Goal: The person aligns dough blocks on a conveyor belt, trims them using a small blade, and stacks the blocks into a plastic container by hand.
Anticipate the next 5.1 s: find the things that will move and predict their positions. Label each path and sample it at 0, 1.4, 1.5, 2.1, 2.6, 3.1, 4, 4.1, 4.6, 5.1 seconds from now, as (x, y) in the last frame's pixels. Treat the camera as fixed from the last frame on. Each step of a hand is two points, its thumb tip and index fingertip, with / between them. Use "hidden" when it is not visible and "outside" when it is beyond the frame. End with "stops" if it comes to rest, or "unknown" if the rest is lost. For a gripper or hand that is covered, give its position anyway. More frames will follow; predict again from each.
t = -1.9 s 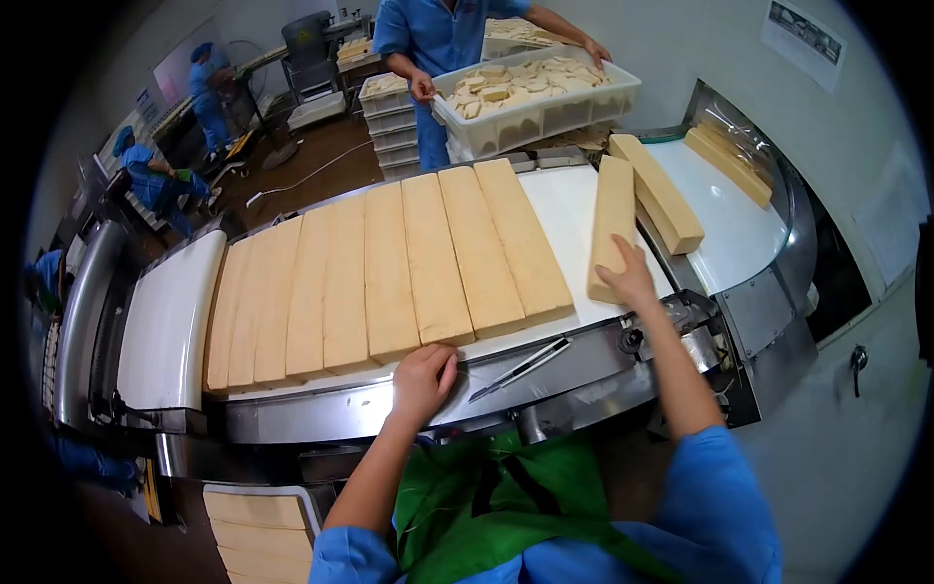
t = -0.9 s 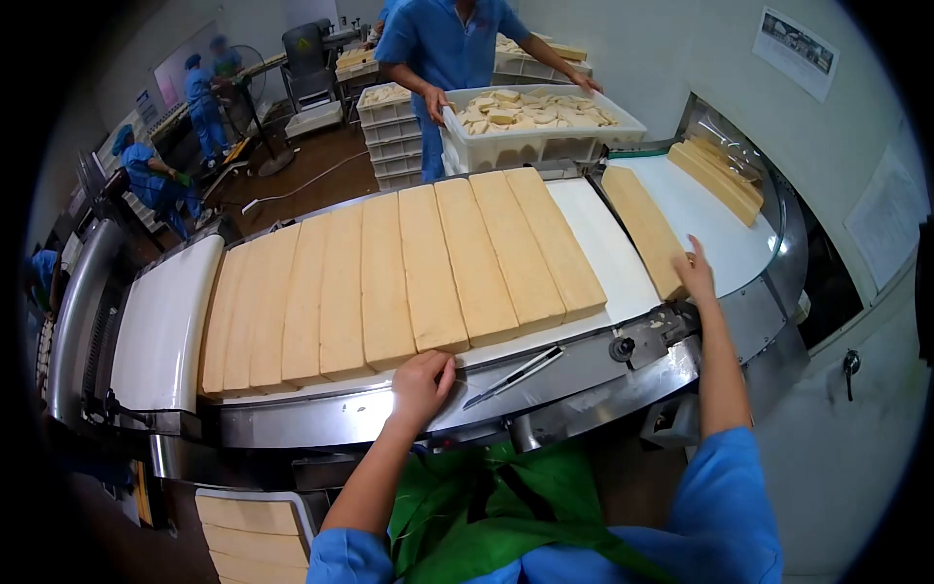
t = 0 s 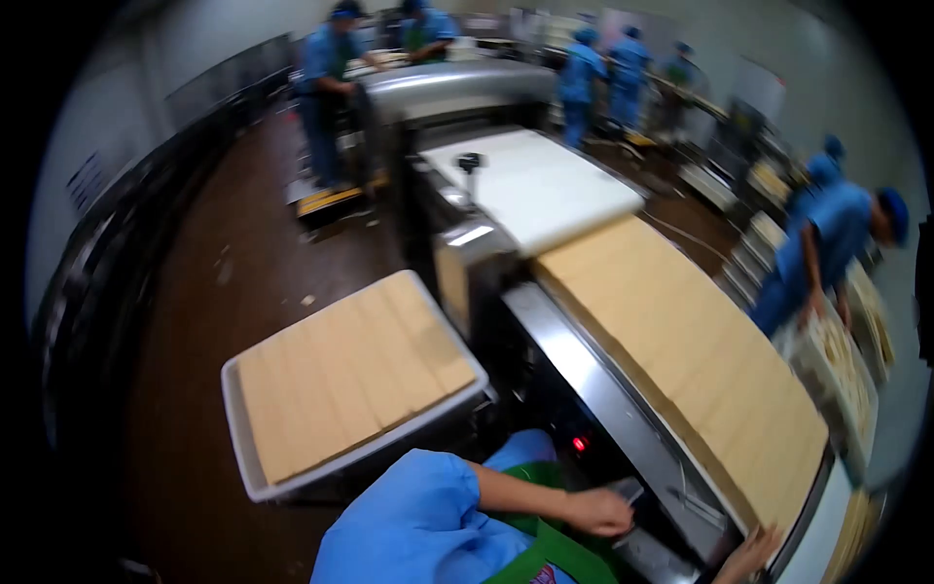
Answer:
left hand: (621, 525)/(619, 520) (557, 420)/(562, 426) (552, 420)/(563, 426) unknown
right hand: (757, 529)/(776, 523) (707, 498)/(716, 500) (708, 499)/(714, 501) unknown

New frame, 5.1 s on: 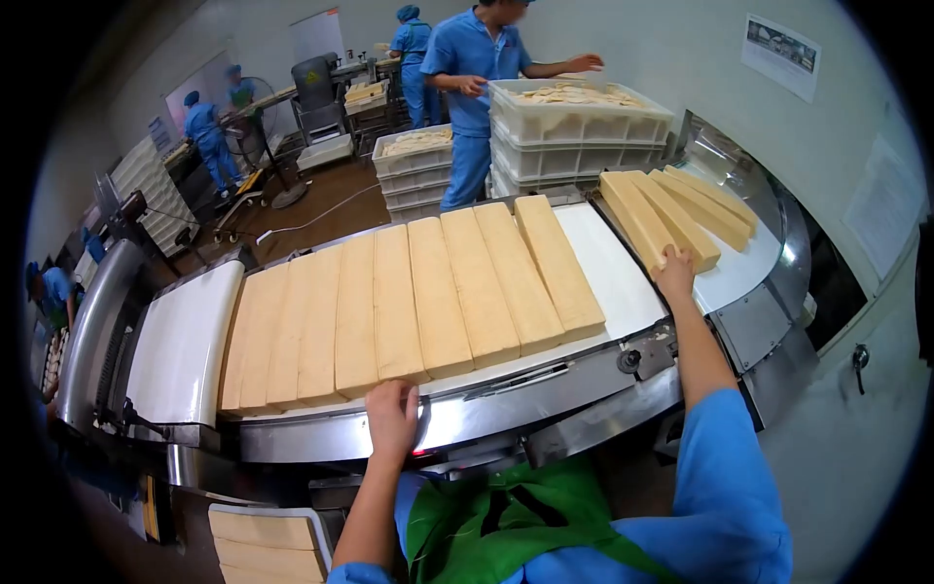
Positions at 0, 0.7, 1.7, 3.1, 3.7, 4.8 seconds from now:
long pale dough block: (639, 222) (618, 255) (515, 271) stops
long pale dough block: (676, 219) (676, 219) (646, 243) (560, 265) stops
long pale dough block: (703, 209) (703, 209) (703, 209) (652, 244) (608, 250) (588, 253)
long pale dough block: (715, 196) (715, 196) (715, 196) (715, 196) (715, 196) (469, 453)
left hand: (415, 391)/(409, 392) (432, 388)/(428, 390) (425, 378)/(421, 391) (466, 398)/(456, 385) (466, 397)/(455, 384) (381, 397)/(418, 365)
right hand: (658, 267)/(668, 250) (620, 310)/(624, 278) (669, 288)/(684, 255) (699, 274)/(704, 261) (631, 296)/(629, 267) (549, 470)/(544, 413)

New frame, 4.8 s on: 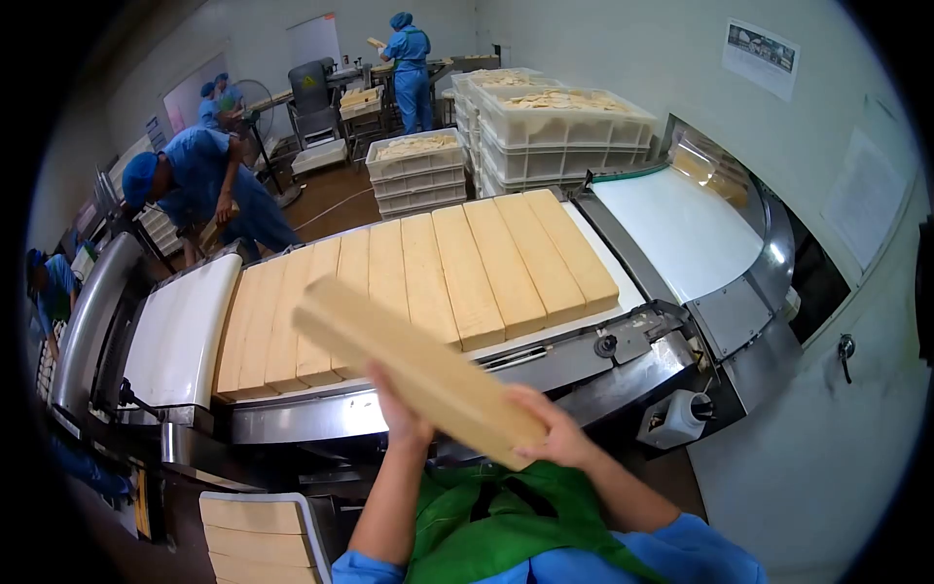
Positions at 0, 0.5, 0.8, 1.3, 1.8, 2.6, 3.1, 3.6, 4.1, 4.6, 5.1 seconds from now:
long pale dough block: (420, 372) (375, 453) (366, 451) (355, 460) (354, 459) outside hidden hidden hidden hidden hidden
small metal blade knife: (509, 358) (493, 372) (467, 365) (374, 373) (359, 393) (455, 379) (436, 390) (456, 386) (447, 385) stops
left hand: (363, 367)/(399, 341) (349, 460)/(386, 438) (363, 461)/(400, 440) (371, 459)/(405, 439) (380, 455)/(410, 440) (230, 553)/(247, 526) unknown
right hand: (520, 441)/(515, 387) (499, 380)/(495, 363) (483, 378)/(479, 364) (399, 397)/(382, 368) (387, 415)/(367, 388) (459, 376)/(447, 355) (443, 389)/(444, 375) (447, 387)/(448, 374) (449, 387)/(453, 371) stops

